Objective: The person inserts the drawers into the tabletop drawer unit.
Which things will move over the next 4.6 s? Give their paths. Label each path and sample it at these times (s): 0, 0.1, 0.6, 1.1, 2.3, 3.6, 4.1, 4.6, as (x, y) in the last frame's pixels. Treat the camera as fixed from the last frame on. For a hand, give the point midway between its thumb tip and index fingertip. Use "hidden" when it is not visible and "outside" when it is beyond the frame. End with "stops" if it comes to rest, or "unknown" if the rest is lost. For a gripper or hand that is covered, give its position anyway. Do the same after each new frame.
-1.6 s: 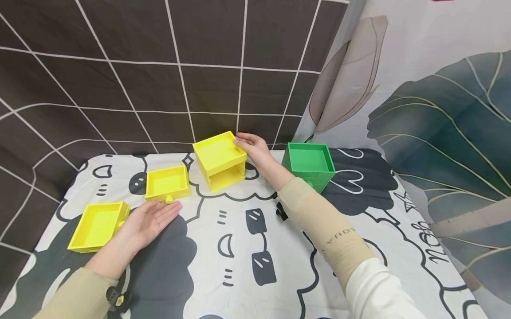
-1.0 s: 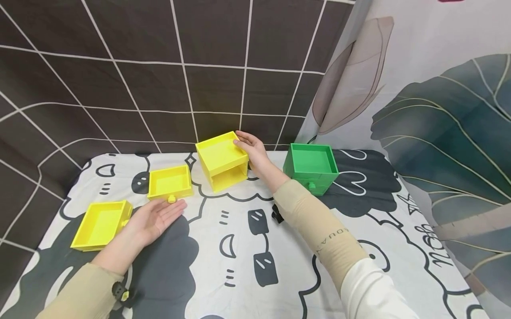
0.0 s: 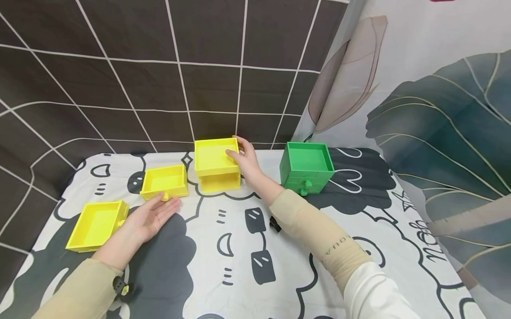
small yellow drawer with knob: (164, 182) (164, 182) (162, 186) (160, 192) (182, 200) (213, 197) (215, 195) (217, 194)
left hand: (171, 192) (170, 192) (165, 195) (163, 205) (186, 220) (217, 217) (220, 213) (222, 210)

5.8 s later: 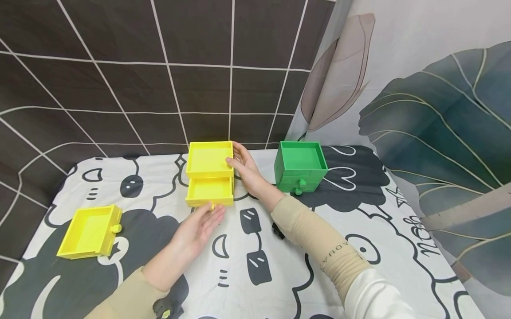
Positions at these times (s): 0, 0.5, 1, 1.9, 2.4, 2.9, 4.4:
small yellow drawer with knob: (210, 191) (210, 187) (211, 183) stops
left hand: (217, 203) (217, 196) (216, 189) (217, 182) (217, 185) (213, 196) (164, 219)

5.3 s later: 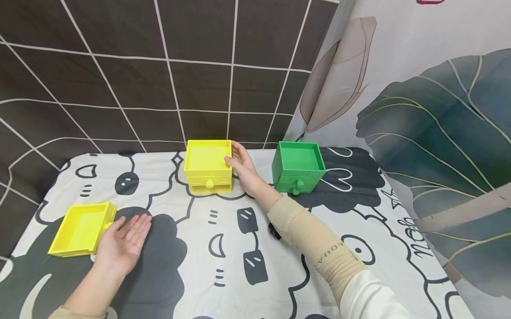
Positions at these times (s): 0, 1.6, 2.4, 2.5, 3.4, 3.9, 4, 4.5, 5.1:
small yellow drawer with knob: (82, 229) (82, 230) (79, 231) (80, 231) (87, 228) (111, 224) (116, 223) (129, 221) (152, 216)
left hand: (133, 213) (114, 218) (108, 222) unknown

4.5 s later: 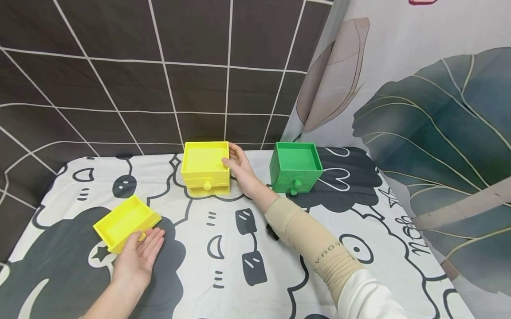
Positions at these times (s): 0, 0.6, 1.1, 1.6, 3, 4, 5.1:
small yellow drawer with knob: (127, 223) (150, 218) (165, 215) (180, 212) (205, 206) (207, 205) (209, 203)
left hand: (149, 228) (169, 227) (182, 227) (195, 228) (215, 226) (216, 223) (217, 220)

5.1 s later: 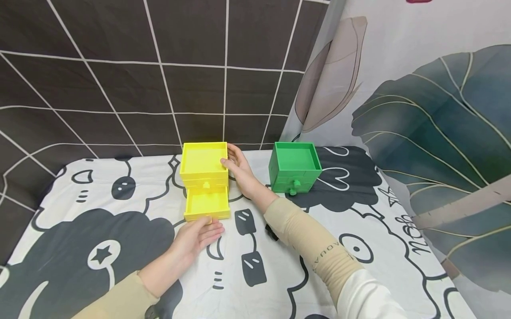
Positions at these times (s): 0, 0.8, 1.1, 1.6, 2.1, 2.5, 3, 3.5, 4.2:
small yellow drawer with knob: (208, 204) (206, 202) (205, 200) (207, 197) (206, 195) stops
left hand: (217, 221) (215, 217) (214, 213) (215, 207) (216, 200) (213, 195) (214, 192) (214, 192) (209, 199)

